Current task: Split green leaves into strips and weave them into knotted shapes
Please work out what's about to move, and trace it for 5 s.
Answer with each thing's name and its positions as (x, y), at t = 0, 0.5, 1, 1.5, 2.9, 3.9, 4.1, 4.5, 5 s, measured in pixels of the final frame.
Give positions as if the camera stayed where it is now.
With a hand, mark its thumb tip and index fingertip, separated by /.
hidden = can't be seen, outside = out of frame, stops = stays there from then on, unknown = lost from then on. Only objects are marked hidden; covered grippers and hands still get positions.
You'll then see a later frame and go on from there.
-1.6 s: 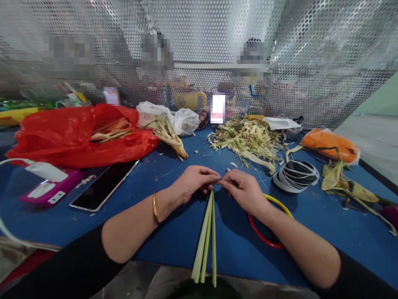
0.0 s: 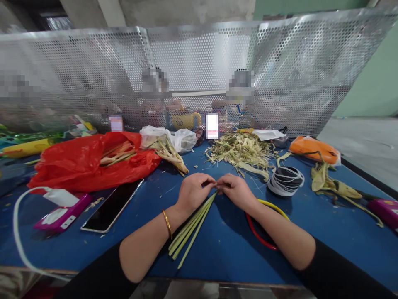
left hand: (212, 184)/(216, 185) (210, 180)/(211, 183) (206, 175)/(205, 180) (210, 178)/(207, 183) (218, 194)/(219, 194) (219, 186)/(215, 187) (218, 188)/(216, 187) (216, 189)/(216, 187) (212, 186)/(216, 184)
right hand: (217, 186)/(216, 191) (220, 184)/(223, 190) (215, 183)/(217, 190) (216, 188)/(219, 196) (215, 185)/(217, 190) (220, 188)/(220, 193) (220, 188)/(219, 189) (220, 188)/(212, 183) (217, 187)/(213, 184)

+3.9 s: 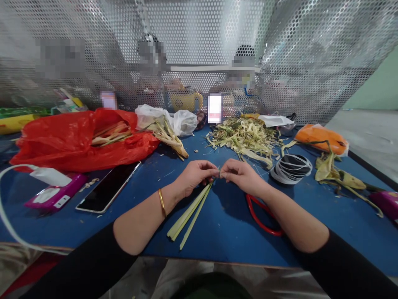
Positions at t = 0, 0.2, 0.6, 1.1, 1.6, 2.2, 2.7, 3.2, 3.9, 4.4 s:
bundle of green leaf strips: (192, 212) (192, 212) (191, 210) (190, 207) (193, 205) (193, 206) (193, 203) (189, 205) stops
left hand: (222, 172)/(217, 172) (221, 174)/(218, 173) (218, 175)/(218, 173) (214, 172)/(218, 170) (217, 170)/(219, 171) (217, 169)/(218, 170) (217, 169)/(217, 171) (208, 165)/(207, 169) (210, 167)/(209, 171) (218, 165)/(216, 166)
right hand: (222, 174)/(223, 179) (223, 174)/(221, 175) (222, 174)/(214, 169) (219, 173)/(215, 170) (219, 172)/(221, 178) (219, 173)/(216, 172) (222, 169)/(223, 173) (219, 172)/(222, 177) (216, 175)/(219, 182) (216, 170)/(219, 176)

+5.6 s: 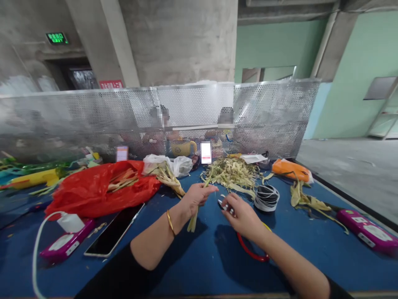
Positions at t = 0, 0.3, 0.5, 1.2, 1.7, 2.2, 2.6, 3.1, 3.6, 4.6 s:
bundle of green leaf strips: (195, 212) (196, 181) (198, 168) (189, 154) (191, 155) (198, 158) (200, 159) (194, 168) (209, 174) (215, 141)
scissors with red and yellow handles: (246, 234) (239, 223) (238, 219) (206, 168) (206, 171) (210, 169) (212, 168) (223, 177) (221, 182) (221, 182)
left hand: (219, 187)/(216, 192) (215, 175)/(210, 177) (211, 169)/(207, 172) (199, 156)/(199, 159) (198, 157)/(200, 161) (204, 163)/(204, 168) (206, 164)/(206, 168) (204, 151)/(210, 159) (213, 156)/(216, 158) (217, 163)/(221, 165)
right hand: (226, 212)/(224, 211) (255, 237)/(244, 222) (251, 232)/(242, 221) (211, 161)/(203, 169) (211, 164)/(202, 175) (214, 161)/(205, 173) (213, 161)/(207, 172) (230, 179)/(229, 180) (209, 168)/(210, 174) (220, 159)/(222, 156)

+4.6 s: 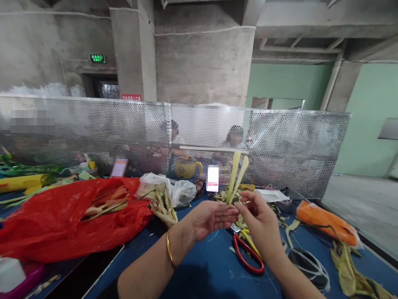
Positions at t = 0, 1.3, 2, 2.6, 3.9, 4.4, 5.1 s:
bundle of green leaf strips: (234, 179) (240, 187) (229, 193) (219, 233) (209, 254) (208, 256) (219, 275)
left hand: (231, 206)/(236, 209) (235, 214)/(239, 226) (224, 228)/(230, 235) (216, 253)/(221, 255) (219, 245)/(223, 252) (219, 246)/(222, 249) (230, 263)/(235, 274)
right hand: (237, 202)/(238, 197) (235, 207)/(240, 218) (228, 217)/(232, 222) (222, 259)/(217, 259) (228, 249)/(228, 254) (227, 250)/(224, 249) (226, 247)/(224, 253)

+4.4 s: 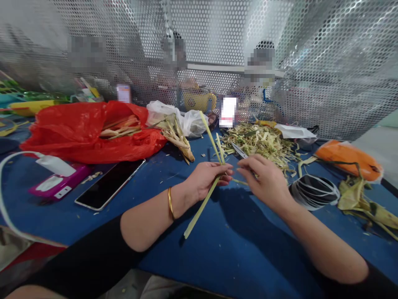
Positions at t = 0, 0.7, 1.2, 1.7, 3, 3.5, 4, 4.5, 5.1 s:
bundle of green leaf strips: (220, 173) (230, 186) (222, 190) (229, 174) (224, 178) (231, 193) (218, 168) (225, 179) (231, 167)
left hand: (232, 167)/(234, 169) (241, 179)/(245, 187) (236, 180)/(236, 182) (237, 175)/(237, 179) (232, 170)/(233, 173) (243, 186)/(244, 191) (223, 162)/(227, 164) (244, 171)/(246, 173) (234, 165)/(238, 167)
right hand: (240, 170)/(237, 170) (239, 168)/(236, 172) (229, 184)/(225, 179) (231, 183)/(228, 188) (223, 202)/(217, 202) (240, 174)/(238, 180) (222, 197)/(218, 194) (226, 192)/(215, 186) (241, 167)/(240, 173)

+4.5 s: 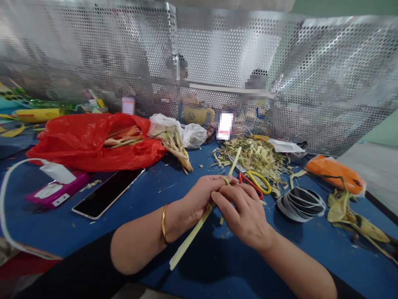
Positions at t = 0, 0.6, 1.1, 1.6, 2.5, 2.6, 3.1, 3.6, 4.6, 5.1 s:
bundle of green leaf strips: (221, 189) (227, 178) (234, 178) (227, 179) (235, 182) (232, 181) (232, 182) (234, 179) (235, 196) (244, 221)
left hand: (238, 182)/(240, 184) (229, 176)/(233, 178) (237, 185)/(242, 180) (233, 178)/(232, 178) (237, 188)/(236, 183) (233, 182)/(234, 179) (232, 184)/(231, 182) (231, 182)/(231, 180) (238, 192)/(239, 194) (249, 224)/(250, 227)
right hand: (222, 201)/(211, 196) (235, 178)/(235, 184) (236, 176)/(238, 184) (237, 190)/(227, 187) (238, 177)/(243, 188) (238, 177)/(242, 184) (248, 182)/(243, 184) (242, 185)/(247, 200) (235, 185)/(239, 188) (245, 171)/(253, 183)

